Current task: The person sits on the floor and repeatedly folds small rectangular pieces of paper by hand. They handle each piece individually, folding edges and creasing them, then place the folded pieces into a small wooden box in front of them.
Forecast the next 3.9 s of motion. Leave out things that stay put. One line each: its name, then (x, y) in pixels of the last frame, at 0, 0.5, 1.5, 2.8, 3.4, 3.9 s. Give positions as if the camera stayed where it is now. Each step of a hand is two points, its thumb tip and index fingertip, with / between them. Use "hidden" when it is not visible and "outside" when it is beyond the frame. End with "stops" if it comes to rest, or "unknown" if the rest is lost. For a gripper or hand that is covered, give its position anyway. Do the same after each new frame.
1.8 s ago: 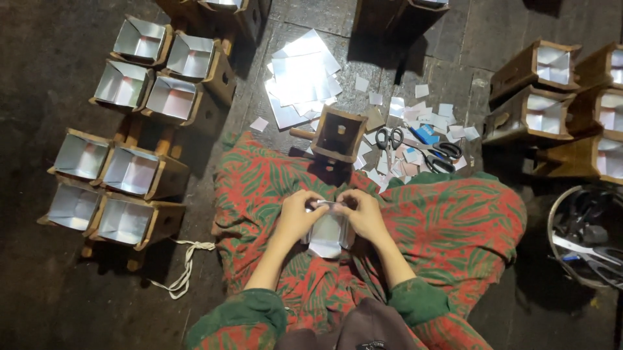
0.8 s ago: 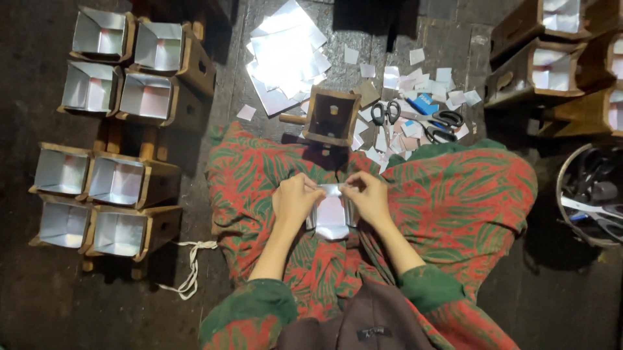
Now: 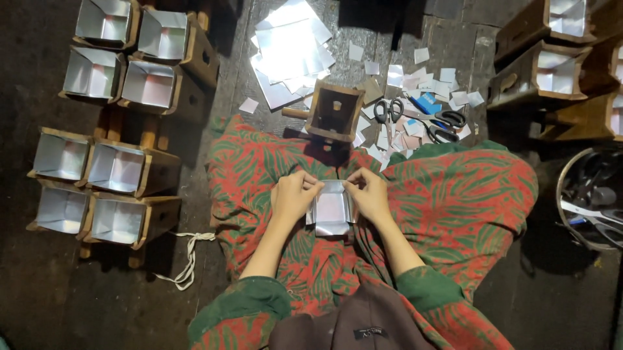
folded silver foil paper liner: (332, 207) (329, 204) stops
left hand: (321, 185)/(315, 184) (320, 180)/(313, 182) (324, 174)/(313, 178) (317, 180)/(310, 177) (321, 172)/(308, 175) (319, 186)/(309, 179)
right hand: (343, 184)/(349, 181) (336, 189)/(347, 180) (322, 185)/(346, 177) (341, 176)/(346, 172) (333, 182)/(343, 174) (329, 176)/(344, 174)

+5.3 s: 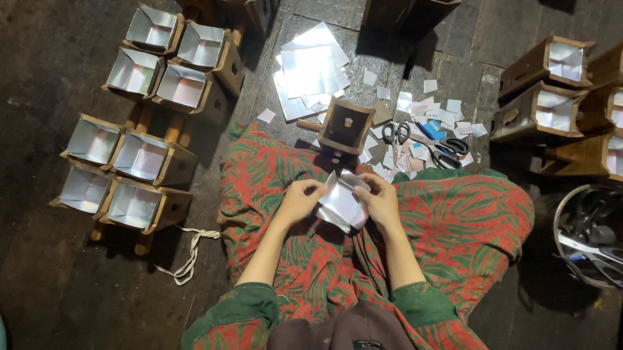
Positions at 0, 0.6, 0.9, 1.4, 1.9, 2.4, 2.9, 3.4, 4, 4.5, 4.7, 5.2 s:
folded silver foil paper liner: (343, 201) (336, 212) (335, 212) (335, 210) (336, 210) (333, 211) (336, 207) (336, 209) (334, 208) (331, 212) (332, 213) (337, 210)
left hand: (327, 187)/(329, 187) (332, 197)/(328, 186) (331, 196)/(323, 188) (328, 192)/(321, 186) (328, 191)/(320, 186) (324, 191)/(319, 187) (325, 184)/(319, 185) (326, 182)/(317, 185) (327, 179)/(318, 182) (326, 179)/(317, 182) (329, 198)/(319, 186) (328, 191)/(321, 190)
right hand: (354, 190)/(358, 176) (335, 199)/(342, 185) (333, 196)/(348, 184) (344, 193)/(351, 186) (346, 187)/(354, 187) (324, 186)/(352, 189) (349, 185)/(354, 183) (343, 192)/(351, 186) (329, 191)/(350, 181) (329, 189)/(348, 180) (328, 187)/(351, 187) (352, 191)/(356, 188)

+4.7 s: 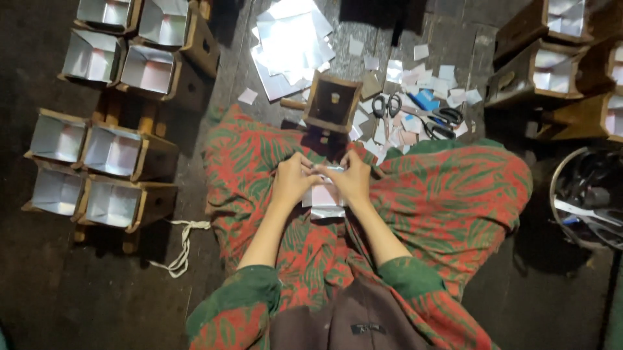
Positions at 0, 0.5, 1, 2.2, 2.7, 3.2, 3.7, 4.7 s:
folded silver foil paper liner: (325, 194) (330, 192) (330, 194) (336, 178) (333, 182) (325, 198) (328, 192) (325, 185)
left hand: (320, 179)/(309, 168) (319, 173)/(312, 171) (326, 175)/(317, 172) (320, 172)/(318, 163) (316, 166)/(315, 166) (318, 182)/(314, 171) (319, 178)/(313, 165) (319, 168)/(309, 162)
right hand: (319, 168)/(343, 166) (345, 170)/(348, 166) (341, 179)/(347, 172) (348, 166)/(352, 152) (339, 169)/(346, 157) (322, 182)/(334, 165) (331, 171)/(342, 161) (335, 167)/(340, 158)

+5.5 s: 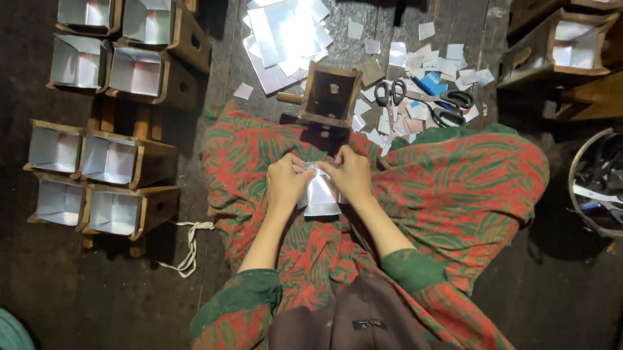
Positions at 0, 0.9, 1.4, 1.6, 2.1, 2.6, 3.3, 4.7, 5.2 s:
folded silver foil paper liner: (320, 191) (323, 194) (321, 193) (326, 199) (326, 193) (327, 196) (323, 195) (331, 196) (324, 205)
left hand: (311, 174)/(303, 167) (313, 171)/(306, 172) (305, 169)/(299, 171) (312, 172)/(306, 174) (316, 169)/(304, 173) (317, 182)/(302, 176) (312, 176)/(301, 179) (316, 186)/(315, 184) (316, 186)/(310, 179)
right hand: (318, 164)/(338, 163) (328, 166)/(339, 166) (332, 172)/(337, 163) (335, 179)/(343, 171) (334, 177)/(342, 167) (335, 168)/(340, 167) (332, 169)/(336, 165) (336, 174)/(338, 167) (322, 186)/(326, 174)

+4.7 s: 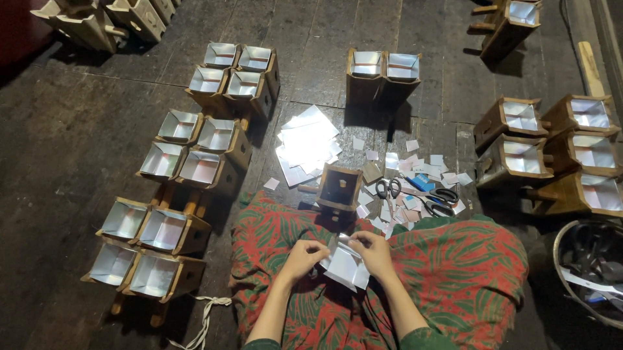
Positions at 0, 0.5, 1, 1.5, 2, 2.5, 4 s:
left hand: (332, 252)/(332, 251) (332, 253)/(327, 248) (329, 249)/(321, 245) stops
right hand: (350, 244)/(351, 238) (338, 253)/(342, 242) (339, 247)/(348, 238) (350, 246)/(353, 239) (330, 247)/(351, 243) (338, 243)/(352, 241) (332, 250)/(352, 241)

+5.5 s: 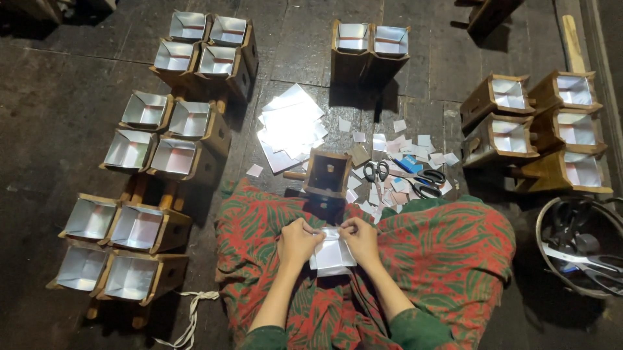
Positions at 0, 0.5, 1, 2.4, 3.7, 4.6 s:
folded silver foil paper liner: (331, 252) (328, 252) (327, 234) (329, 230) (333, 222) (313, 217)
left hand: (321, 236)/(311, 236) (323, 234)/(313, 234) (310, 220)/(309, 218) (308, 223)/(306, 217) (317, 233)/(316, 216) (327, 224)/(309, 220)
right hand: (341, 231)/(343, 226) (337, 236)/(341, 227) (347, 225)/(344, 225) (349, 214)/(349, 208) (361, 208)/(356, 214) (351, 228)/(358, 233)

